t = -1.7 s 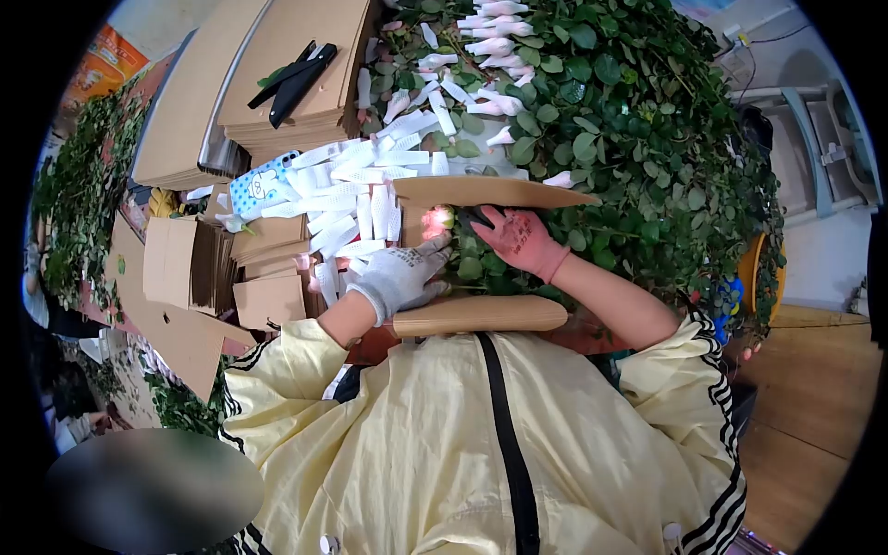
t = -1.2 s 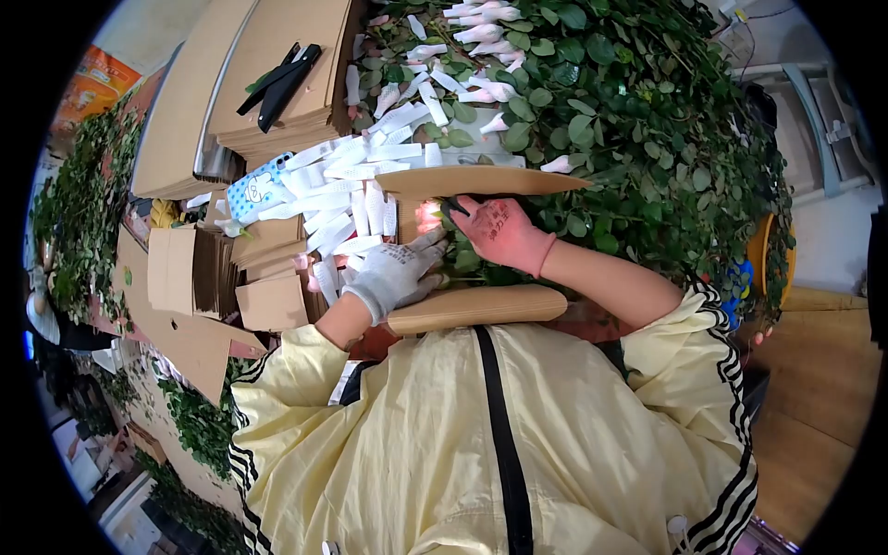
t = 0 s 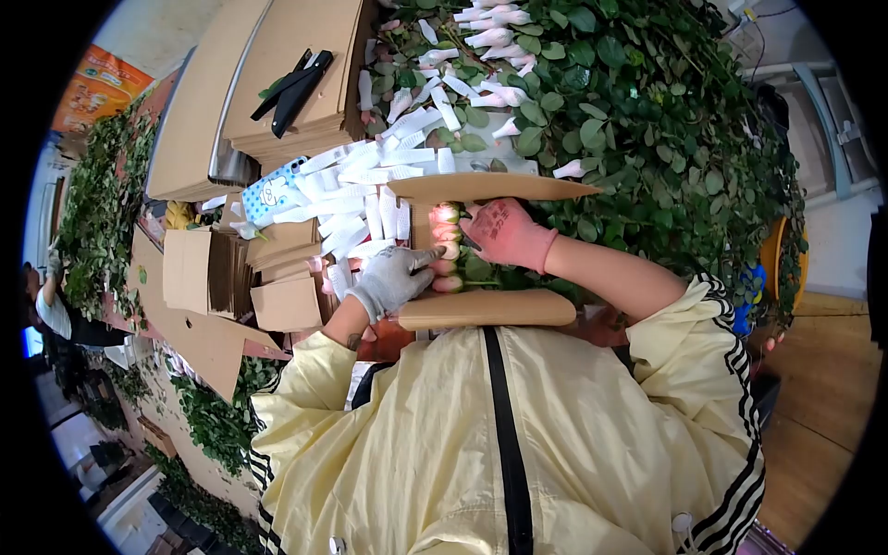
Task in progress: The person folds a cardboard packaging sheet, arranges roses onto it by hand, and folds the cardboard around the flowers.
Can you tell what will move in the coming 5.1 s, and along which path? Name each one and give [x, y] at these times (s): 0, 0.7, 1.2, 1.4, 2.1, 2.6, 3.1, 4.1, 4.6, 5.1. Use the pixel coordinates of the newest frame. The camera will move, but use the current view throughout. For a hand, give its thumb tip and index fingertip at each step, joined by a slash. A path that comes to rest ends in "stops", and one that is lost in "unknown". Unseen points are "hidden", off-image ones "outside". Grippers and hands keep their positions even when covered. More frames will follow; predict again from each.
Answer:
black stapler: [297, 92] [297, 92] [297, 92] [297, 92] [297, 92] [293, 89] [192, 124] [190, 146] stops
large corrugated cardboard sheet: [301, 64] [301, 64] [301, 64] [301, 64] [301, 64] [301, 64] [301, 64] outside [501, 135] [483, 168]
left hand: [428, 274]/[436, 255] [426, 262]/[437, 232] [424, 255]/[438, 238] [422, 252]/[435, 236] [384, 283]/[397, 254] [270, 114]/[255, 82] [195, 138]/[187, 132] [233, 172]/[267, 119] [368, 289]/[371, 228] [426, 259]/[423, 275]
right hand: [476, 243]/[478, 226] [470, 238]/[474, 223] [470, 223]/[471, 213] [470, 223]/[468, 212] [601, 286]/[593, 237] [614, 298]/[613, 261] [614, 316]/[614, 283] [721, 203]/[607, 169] [574, 209]/[573, 180] [542, 235]/[536, 216]

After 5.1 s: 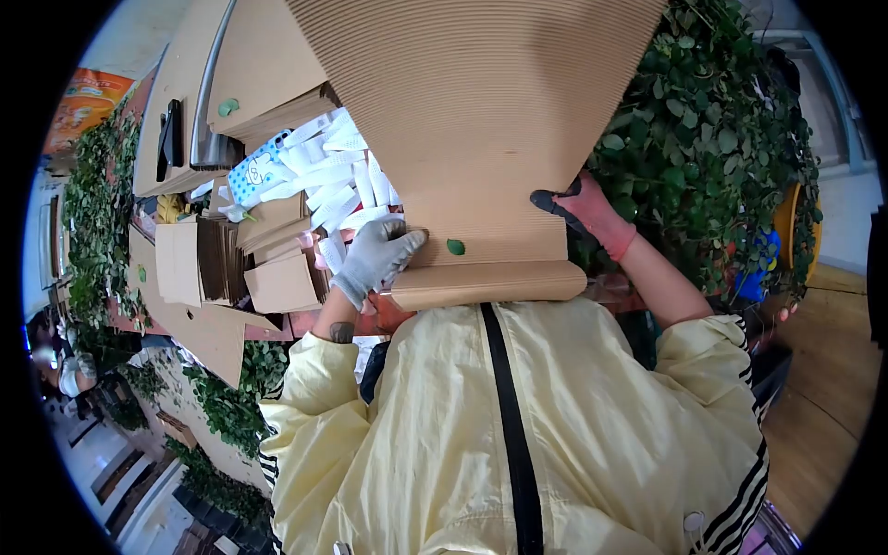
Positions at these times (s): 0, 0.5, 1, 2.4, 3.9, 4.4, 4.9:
large corrugated cardboard sheet: [479, 125] [470, 136] [541, 125] [469, 123] [480, 122] stops
small cardboard rectangle: hidden hidden hidden hidden [437, 196] [432, 205] [459, 217]
left hand: [420, 225]/[419, 243] [415, 223]/[412, 239] [382, 218]/[368, 198] [399, 141]/[351, 91] [431, 213]/[419, 183] [408, 214]/[400, 217] [411, 209]/[402, 223]
right hand: [547, 194]/[539, 174] [519, 265]/[493, 233] [458, 250]/[427, 221] [466, 257]/[444, 226] [454, 221]/[438, 183] [463, 210]/[448, 198] [487, 203]/[490, 214]

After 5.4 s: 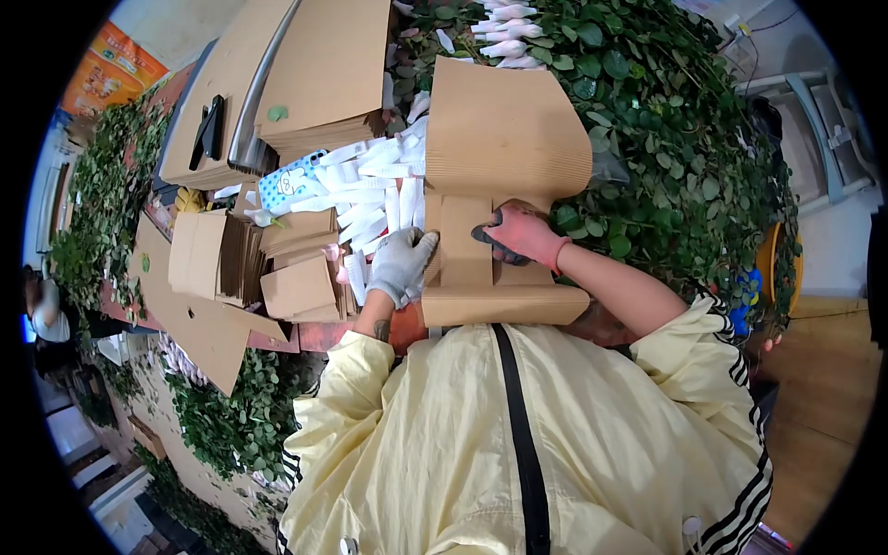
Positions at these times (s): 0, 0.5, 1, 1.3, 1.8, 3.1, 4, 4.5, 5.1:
leafy pile of net-sleeved roses: hidden hidden outside outside outside outside outside outside [592, 15]
left hand: [433, 235]/[423, 248] [456, 269]/[446, 246] [442, 248]/[415, 233] [416, 251]/[400, 231] [224, 129]/[199, 121] [508, 187]/[520, 152] stops
right hand: [485, 228]/[492, 240] [486, 234]/[500, 249] [484, 236]/[499, 232] [486, 235]/[505, 244] [482, 236]/[505, 239] [621, 4]/[621, 3] outside outside [614, 55]/[612, 46]

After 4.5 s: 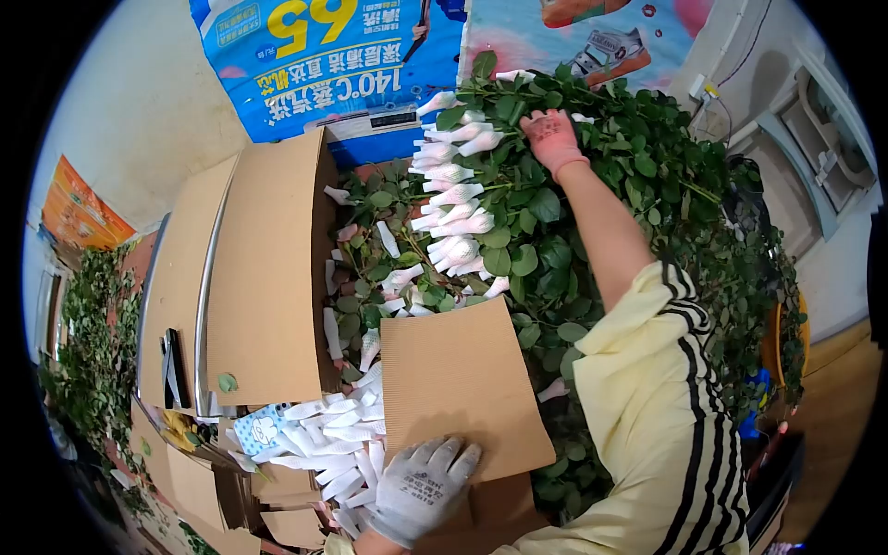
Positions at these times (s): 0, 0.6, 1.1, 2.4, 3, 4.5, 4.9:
bunch of roses in white net sleeves: hidden hidden hidden [683, 119] [567, 304] [872, 318] [787, 366]
single leafy rose in white net sleeve: hidden hidden hidden hidden [493, 321] [514, 328] [483, 355]
leafy pile of net-sleeved roses: [516, 130] [549, 161] [545, 171] stops
left hand: [461, 478]/[471, 449] [465, 486]/[475, 452] [464, 487]/[474, 453] [465, 488]/[474, 453] [464, 489]/[475, 452] [564, 381]/[565, 349] [542, 501]/[538, 437]
right hand: [533, 128]/[531, 125] [583, 232]/[580, 216] [617, 211]/[618, 202] [685, 111]/[684, 103] [569, 315]/[560, 287] unknown

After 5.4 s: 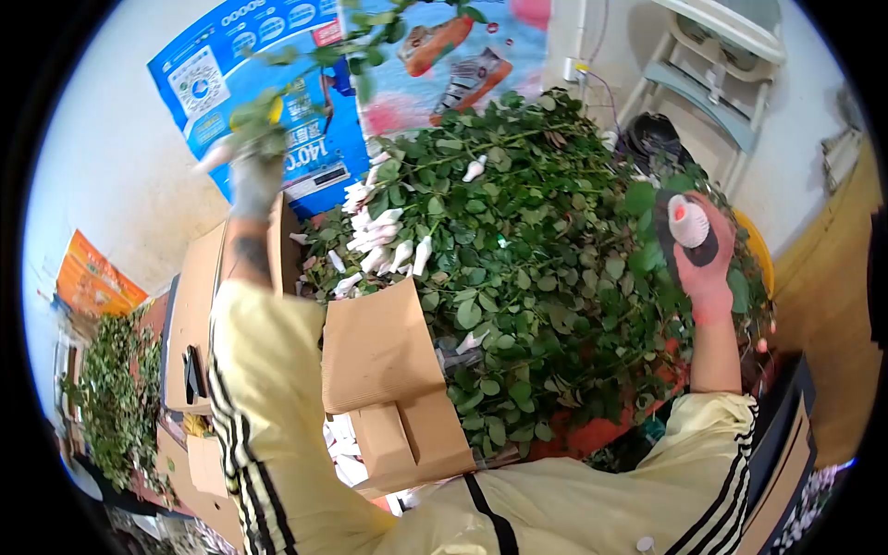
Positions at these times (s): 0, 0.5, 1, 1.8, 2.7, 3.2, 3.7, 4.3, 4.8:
bunch of roses in white net sleeves: [673, 225] [645, 118] [450, 142] [438, 181] [686, 192] [519, 168] [453, 181] [513, 144] [555, 213]
single leafy rose in white net sleeve: [271, 111] [394, 175] hidden hidden hidden hidden hidden hidden hidden
left hand: [276, 151]/[268, 130] [378, 207]/[372, 195] [364, 137]/[397, 142] [420, 187]/[429, 177] [395, 165]/[390, 161] [400, 213]/[403, 180] [399, 162]/[424, 165] [417, 231]/[420, 221] [431, 189]/[421, 176]
right hand: [673, 238]/[692, 198] [640, 105]/[651, 71] [463, 146]/[453, 111] [444, 188]/[428, 165] [724, 180]/[725, 160] [516, 180]/[506, 135] [449, 190]/[444, 155] [511, 147]/[509, 119] [542, 229]/[551, 197]

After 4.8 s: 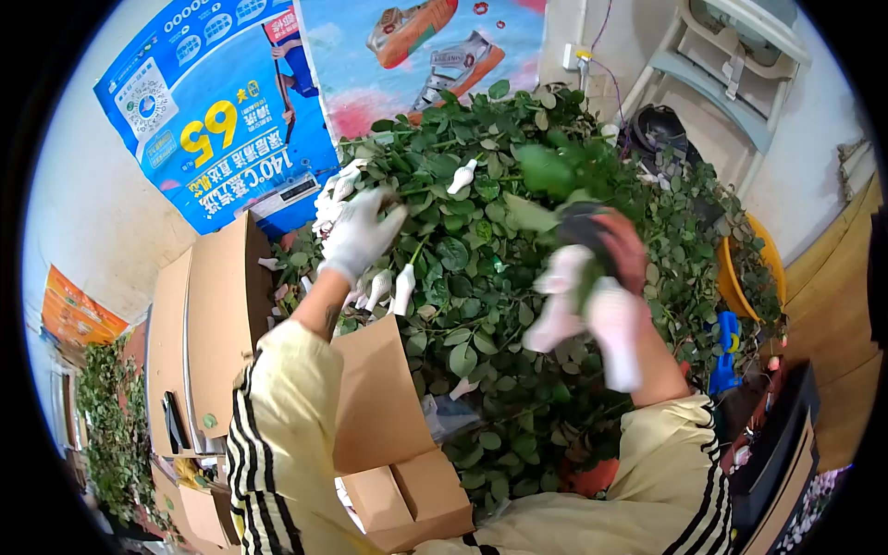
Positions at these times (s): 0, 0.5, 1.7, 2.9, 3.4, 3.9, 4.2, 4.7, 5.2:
bunch of roses in white net sleeves: [576, 257] [590, 313] [841, 204] outside outside outside outside outside outside
left hand: [409, 217]/[396, 197] [479, 172]/[468, 159] [237, 516]/[241, 467] unknown
right hand: [556, 275]/[571, 238] [592, 340]/[602, 300] unknown

